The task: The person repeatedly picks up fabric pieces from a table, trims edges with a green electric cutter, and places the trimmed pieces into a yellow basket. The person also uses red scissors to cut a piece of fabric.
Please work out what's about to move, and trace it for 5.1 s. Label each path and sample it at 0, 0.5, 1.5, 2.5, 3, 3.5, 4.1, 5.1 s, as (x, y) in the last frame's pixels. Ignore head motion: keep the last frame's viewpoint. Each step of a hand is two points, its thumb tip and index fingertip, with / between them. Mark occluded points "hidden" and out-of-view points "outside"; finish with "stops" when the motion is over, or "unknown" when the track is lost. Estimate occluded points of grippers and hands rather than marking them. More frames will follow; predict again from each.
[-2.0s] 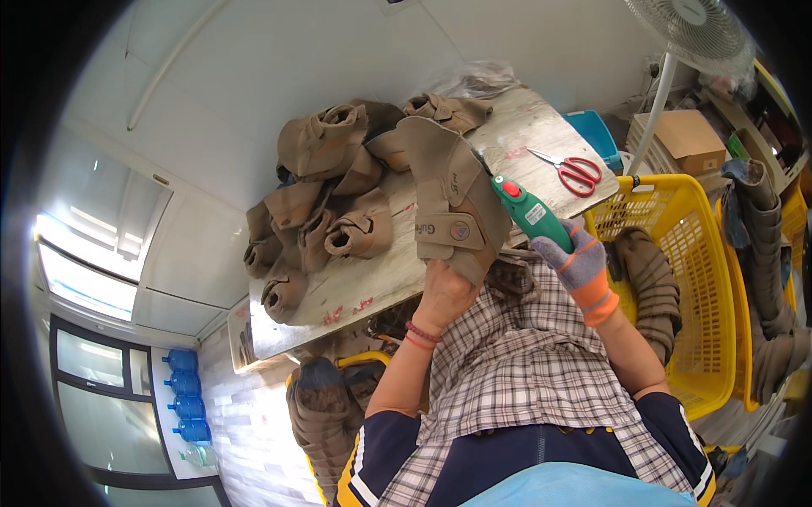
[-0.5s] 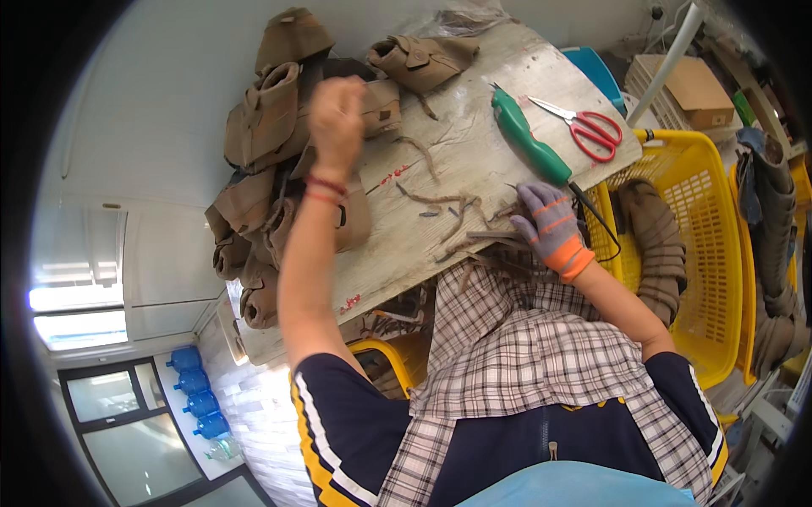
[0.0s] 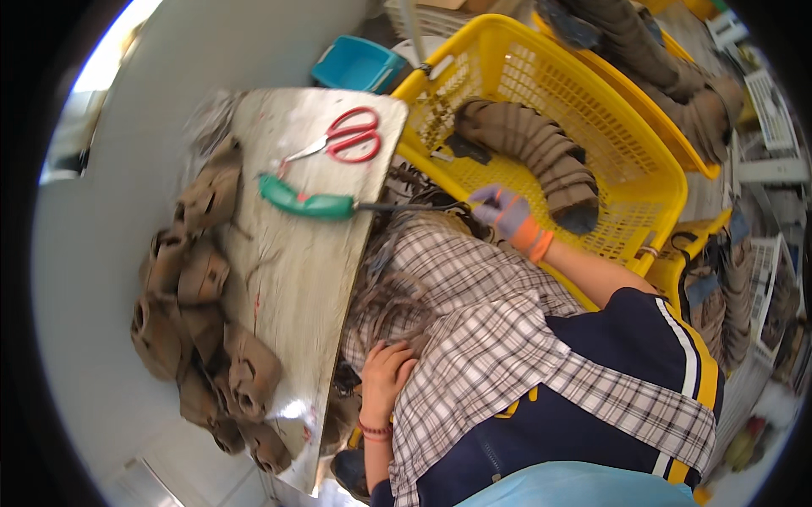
stack of brown boot uppers: (571, 196) (584, 209) (559, 200) (291, 124) (204, 223) (282, 364) (298, 421) (301, 474)
long stack of brown boot uppers: (533, 142) (533, 142) (533, 142) (498, 175) (495, 149) (267, 179) (245, 246) (245, 246)
short stack of brown boot uppers: (477, 122) (477, 122) (477, 122) (477, 122) (477, 122) (477, 122) (477, 122) (497, 152)
bunch of brown fabric trimmings: (393, 311) (379, 346) stops
left hand: (407, 360)/(407, 350) (361, 350)/(363, 330) (541, 200)/(516, 186) (220, 257)/(218, 224) (185, 384)/(174, 349) (296, 425)/(288, 409) (296, 462)/(299, 445) (291, 496)/(299, 479)
right hand: (482, 216)/(478, 197) (585, 180)/(583, 195) (574, 227)/(562, 215) (533, 184)/(534, 194) (560, 152)/(547, 149) (304, 80)/(296, 93) (474, 45)/(468, 56) (524, 144)/(523, 144)

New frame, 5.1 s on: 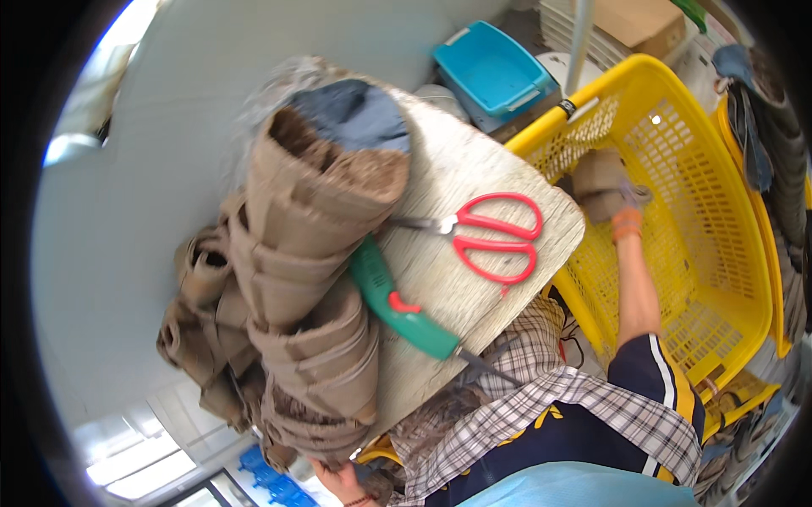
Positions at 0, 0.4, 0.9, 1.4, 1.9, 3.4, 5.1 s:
green electric cutter: (400, 308) (400, 308) (400, 308) (394, 234) (453, 350) (424, 452) (401, 483)
stack of brown boot uppers: (311, 431) (316, 354) (317, 333) (319, 349) hidden hidden hidden
short stack of brown boot uppers: (601, 184) (622, 328) (417, 308) (434, 306) stops
brown boot upper: hidden hidden hidden hidden (297, 421) (336, 388) (275, 396)
left hand: (305, 455)/(309, 435) (310, 399)/(307, 384) (309, 368)/(305, 351) (330, 380)/(315, 364) (307, 456)/(295, 442) (311, 429)/(312, 417) (329, 425)/(313, 430)
right hand: (628, 194)/(626, 189) (660, 294)/(668, 239) (451, 268)/(454, 264) (425, 224)/(414, 197) (470, 329)/(477, 309) (453, 416)/(441, 427) (425, 449)/(426, 433)

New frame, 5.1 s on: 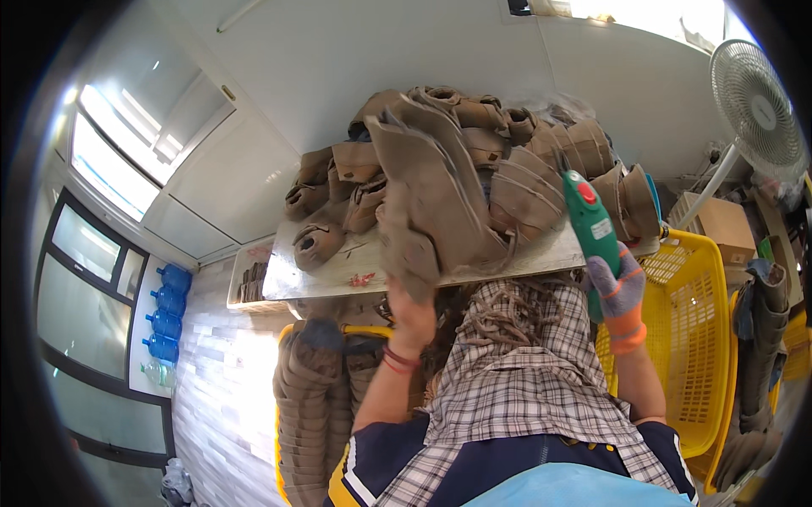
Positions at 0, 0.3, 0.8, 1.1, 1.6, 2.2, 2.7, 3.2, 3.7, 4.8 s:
green electric cutter: (593, 231) (603, 247) (575, 255) (593, 270) (578, 276) (564, 276) (566, 283) (579, 276) (626, 268) (626, 293)
brown boot upper: (429, 196) (337, 110) (361, 117) stops
brown boot upper: (459, 236) (459, 236) (415, 178) (454, 204) (467, 217) (471, 199) (467, 204) (489, 223) (314, 201) (327, 206)
left hand: (424, 266)/(419, 245) (339, 137)/(328, 149) (357, 168)/(373, 158) (397, 192)/(413, 183) (411, 205)/(429, 197) (419, 231)/(426, 200) (476, 280)/(481, 262) (501, 299)/(516, 280) (350, 249)/(326, 234) (383, 187)/(381, 180)
right hand: (589, 262)/(594, 252) (597, 274)/(603, 269) (574, 286)/(597, 253) (590, 296)/(614, 265) (578, 303)/(600, 273) (559, 314)/(580, 279) (555, 325)/(577, 287) (570, 318)/(583, 293) (620, 298)/(625, 290) (620, 314)/(623, 316)

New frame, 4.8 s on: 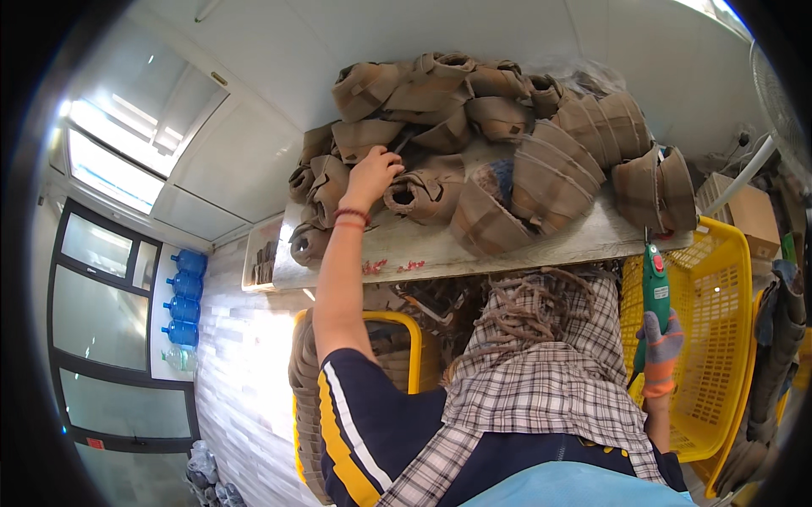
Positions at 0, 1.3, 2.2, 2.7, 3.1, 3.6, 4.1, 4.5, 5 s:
green electric cutter: (656, 292) (588, 276) (560, 280) (566, 268) (588, 253) (639, 273) (647, 284) (646, 295) (635, 296)
brown boot upper: (488, 215) (429, 215) (467, 232) (454, 227) (472, 219) (315, 147) (309, 153) stops
left hand: (397, 166)/(394, 157) (365, 209)/(373, 195) (419, 261)/(405, 223) (470, 291)/(477, 276) (470, 284)/(485, 262) (308, 154)/(307, 141) (421, 214)/(420, 214) (491, 199)/(485, 183) (509, 207)/(518, 209)
right hand: (649, 314)/(651, 315) (588, 305)/(616, 275) (558, 321)/(578, 282) (563, 315)/(580, 275) (581, 296)/(598, 267) (635, 299)/(640, 293) (640, 313)/(645, 309) (635, 322)/(643, 318) (627, 320)/(635, 318)

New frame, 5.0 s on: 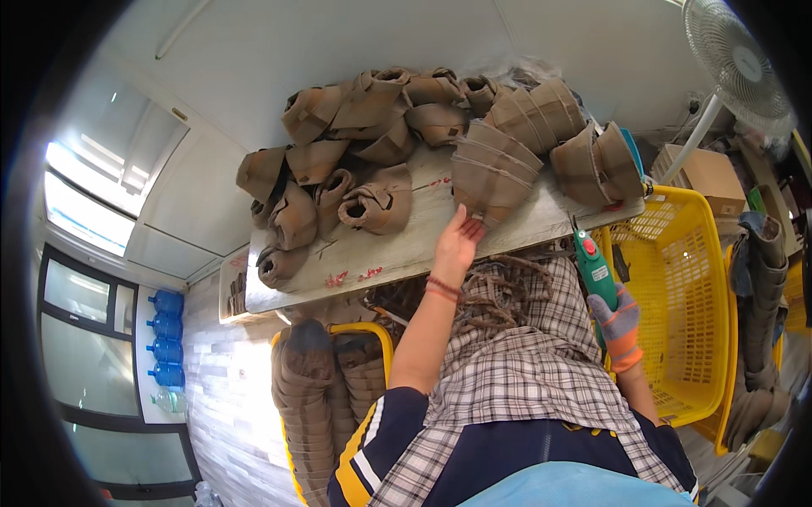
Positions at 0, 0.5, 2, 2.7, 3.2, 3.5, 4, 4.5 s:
green electric cutter: (595, 271) (596, 268) (526, 258) (503, 240) (515, 215) (524, 211) (570, 223) (597, 249)
brown boot upper: (488, 193) (433, 166) (408, 215) (392, 202) (400, 184) (421, 191) (333, 162) (388, 57)
left hand: (460, 206)/(470, 207) (424, 194)/(415, 180) (342, 226)/(351, 209) (374, 254)/(354, 223) (416, 259)/(423, 240) (434, 281)/(450, 263) (348, 234)/(348, 210) (406, 183)/(410, 192)
right hand: (590, 296)/(599, 293) (590, 295)/(601, 287) (532, 288)/(551, 249) (511, 287)/(521, 244) (520, 259)/(531, 223) (529, 251)/(535, 233) (570, 252)/(576, 244) (595, 270)/(600, 272)

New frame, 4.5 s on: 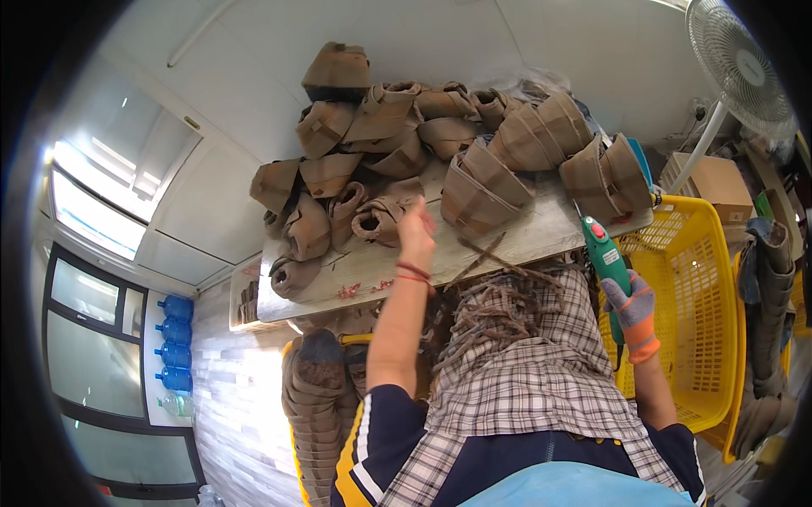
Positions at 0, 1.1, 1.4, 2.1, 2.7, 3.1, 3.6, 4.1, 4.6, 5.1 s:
green electric cutter: (606, 261) (556, 262) (550, 266) (524, 261) (534, 240) (552, 218) (604, 242) (599, 250) (549, 260) (540, 273)
brown boot upper: (476, 200) (424, 230) (438, 229) (419, 216) (427, 202) (465, 217) (344, 73) (399, 72) stops
brown boot upper: hidden (503, 192) (503, 192) (503, 192) (503, 192) (503, 192) (503, 192) (486, 178) (421, 229) (453, 247)
left hand: (419, 196)/(422, 205) (362, 223)/(365, 216) (374, 225)/(380, 216) (383, 255)/(378, 224) (452, 271)/(453, 254) (462, 292)/(487, 275) (338, 113)/(328, 111) (455, 179)/(458, 172) (374, 226)/(383, 218) (407, 236)/(421, 226)
right hand: (604, 282)/(609, 284) (562, 288)/(581, 252) (556, 293)/(575, 255) (529, 303)/(541, 260) (536, 283)/(548, 248) (554, 258)/(562, 240) (599, 268)/(604, 263) (594, 276)/(610, 260) (555, 289)/(569, 258) (543, 303)/(560, 266)

